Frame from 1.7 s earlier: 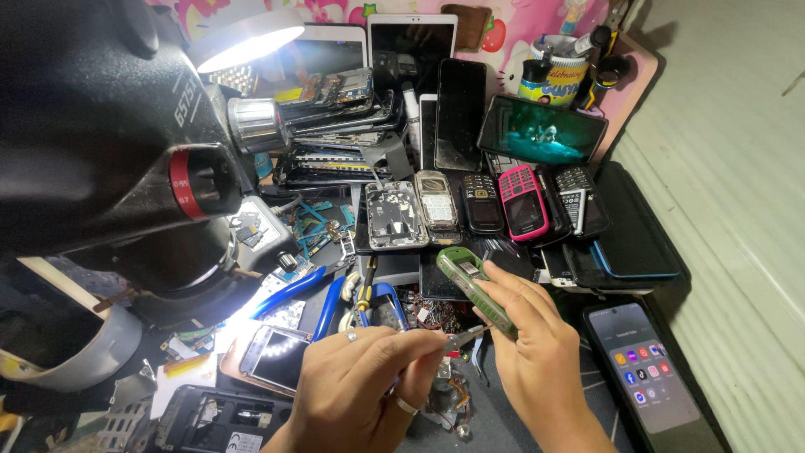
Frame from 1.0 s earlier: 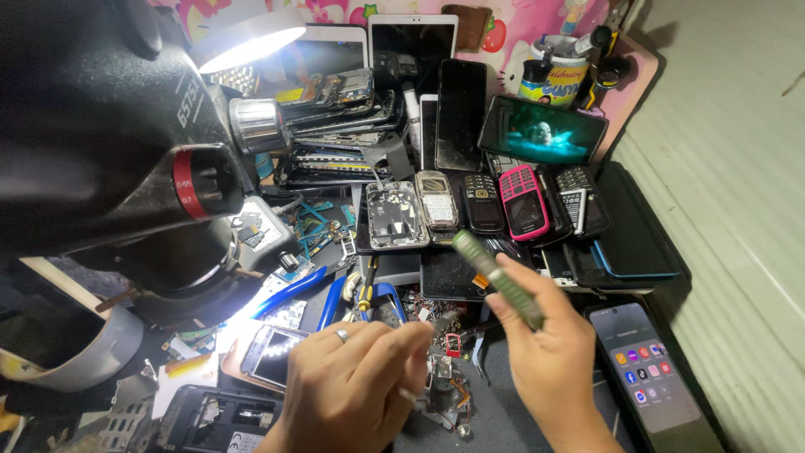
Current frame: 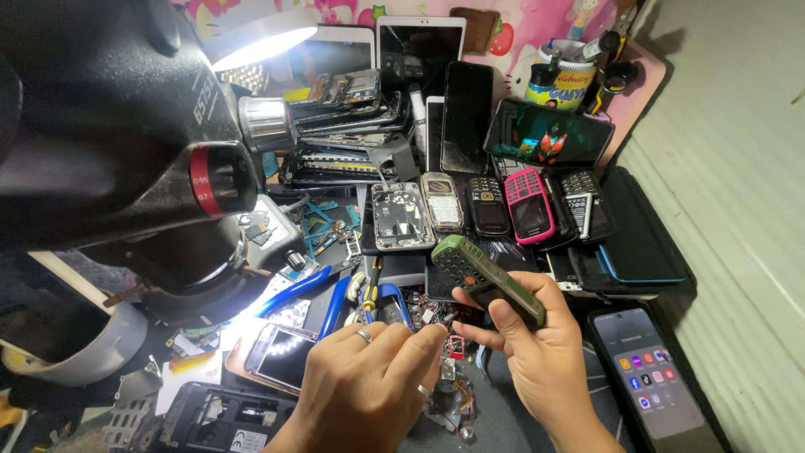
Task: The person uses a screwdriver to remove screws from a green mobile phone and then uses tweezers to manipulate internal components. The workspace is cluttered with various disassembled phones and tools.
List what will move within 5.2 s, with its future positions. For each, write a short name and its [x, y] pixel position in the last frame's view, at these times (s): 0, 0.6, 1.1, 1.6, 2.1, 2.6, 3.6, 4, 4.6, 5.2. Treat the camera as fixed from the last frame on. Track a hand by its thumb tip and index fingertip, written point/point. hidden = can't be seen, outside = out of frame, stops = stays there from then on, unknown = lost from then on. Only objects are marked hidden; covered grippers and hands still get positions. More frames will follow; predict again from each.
green keypad mobile phone: [487, 281] [483, 277] [496, 279] [485, 328] [505, 337] [500, 337] [498, 336] [495, 336] [499, 334] [502, 333]
thin metal screwdriver: [438, 331] [437, 314] [437, 296] [434, 310] [442, 319] [436, 323] [423, 315] [427, 318] [421, 311] [430, 313]
left hand: [437, 353]/[436, 332] [427, 356]/[427, 333] [423, 315]/[425, 297] [421, 335]/[421, 317] [429, 351]/[432, 332] [417, 368]/[432, 348] [414, 334]/[415, 316] [427, 329]/[422, 315] [411, 334]/[412, 300] [420, 326]/[422, 309]
right hand: [500, 302]/[497, 283] [496, 292]/[492, 277] [511, 293]/[504, 276] [505, 316]/[475, 282] [532, 283]/[485, 293] [515, 284]/[485, 300] [500, 291]/[488, 293] [499, 291]/[486, 298] [504, 289]/[490, 296] [507, 287]/[490, 293]

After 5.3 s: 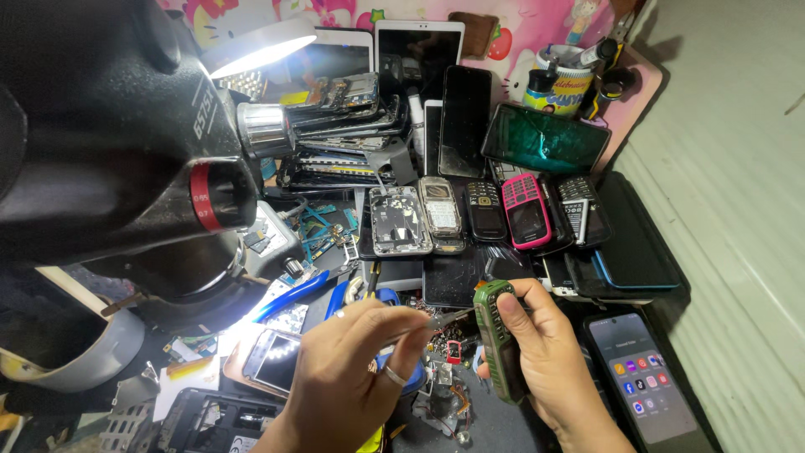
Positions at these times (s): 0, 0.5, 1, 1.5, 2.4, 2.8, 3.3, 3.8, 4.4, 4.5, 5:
thin metal screwdriver: [425, 325] [423, 326] [423, 325] [424, 327] [422, 324] [431, 339] [429, 340] [438, 340] stops
left hand: [423, 331]/[423, 317] [432, 334]/[423, 314] [415, 331]/[411, 315] [419, 334]/[412, 317] [417, 334]/[408, 319] [427, 349]/[425, 341] [425, 351]/[423, 341] [428, 355]/[426, 344] [434, 366]/[432, 353] [429, 371]/[433, 357] [428, 361]/[426, 346]
right hand: [507, 294]/[489, 300] [508, 295]/[492, 302] [507, 297]/[489, 303] [509, 296]/[489, 305] [510, 292]/[488, 301] [511, 297]/[486, 300] [512, 289]/[489, 294] [529, 283]/[496, 304] [525, 284]/[492, 305] [524, 286]/[492, 307] [516, 284]/[492, 303]

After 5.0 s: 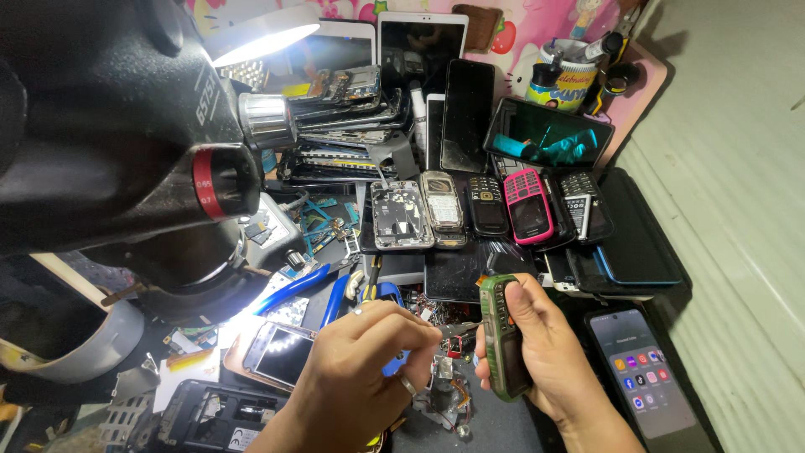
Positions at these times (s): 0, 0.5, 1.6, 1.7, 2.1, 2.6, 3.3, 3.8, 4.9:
thin metal screwdriver: [440, 332] [437, 328] [430, 326] [432, 326] [436, 325] [438, 327] [429, 323] [423, 328] [447, 345]
left hand: [429, 353]/[427, 338] [433, 353]/[424, 330] [432, 335]/[427, 303] [425, 342]/[427, 311] [419, 347]/[427, 315] [429, 338]/[431, 317] [425, 329]/[419, 316] [413, 337]/[415, 316] [435, 350]/[434, 345]

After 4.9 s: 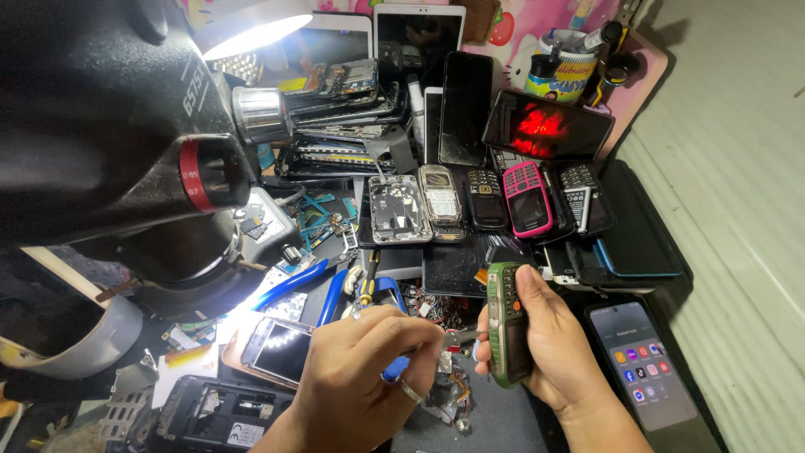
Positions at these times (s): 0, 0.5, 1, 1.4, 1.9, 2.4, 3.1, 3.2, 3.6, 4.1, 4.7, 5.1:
left hand: [433, 344]/[432, 339] [433, 342]/[431, 334] [435, 345]/[435, 332] [437, 367]/[448, 351] [439, 338]/[434, 325] [440, 332]/[441, 319] [441, 338]/[441, 323] [431, 352]/[434, 329] [444, 348]/[447, 328] [447, 348]/[441, 330] [435, 345]/[439, 326] [427, 331]/[422, 317]

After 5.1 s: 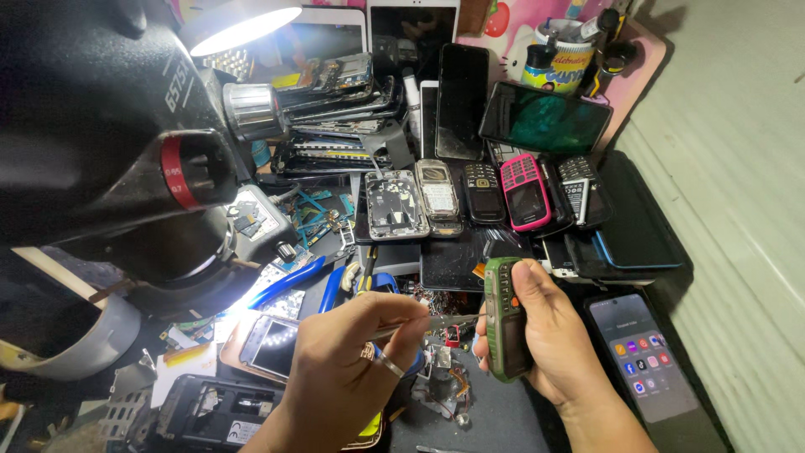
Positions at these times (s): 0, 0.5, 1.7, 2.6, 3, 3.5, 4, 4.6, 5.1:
green keypad mobile phone: [507, 318] [504, 319] [502, 320] [507, 320] [507, 320] [509, 319] [498, 318] [507, 314] [527, 282]
left hand: [420, 326]/[415, 312] [421, 330]/[420, 316] [424, 335]/[421, 322] [427, 330]/[426, 318] [423, 332]/[418, 317] [416, 333]/[412, 314] [426, 344]/[423, 333] [421, 340]/[418, 330] [419, 343]/[416, 329]
right hand: [526, 264]/[497, 284] [523, 263]/[493, 285] [523, 264]/[490, 284] [527, 265]/[496, 286] [526, 263]/[496, 287] [526, 259]/[495, 283] [515, 263]/[485, 278] [529, 261]/[498, 279] [543, 263]/[518, 249]

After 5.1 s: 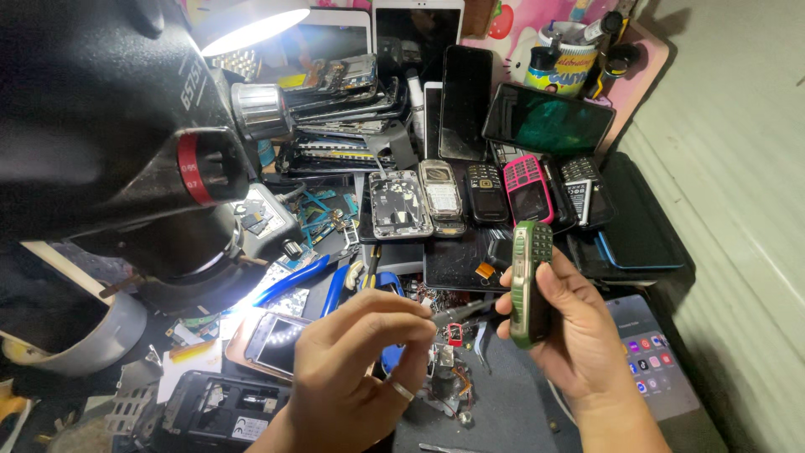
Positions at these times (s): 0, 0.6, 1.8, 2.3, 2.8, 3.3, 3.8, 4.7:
thin metal screwdriver: [438, 318] [463, 356] [468, 355] [465, 350] [451, 347] [461, 343] [466, 337] [459, 344]
left hand: [425, 341]/[422, 327] [449, 380]/[454, 366] [445, 383]/[461, 369] [440, 380]/[466, 347] [463, 366]/[461, 327] [445, 369]/[456, 340] stops

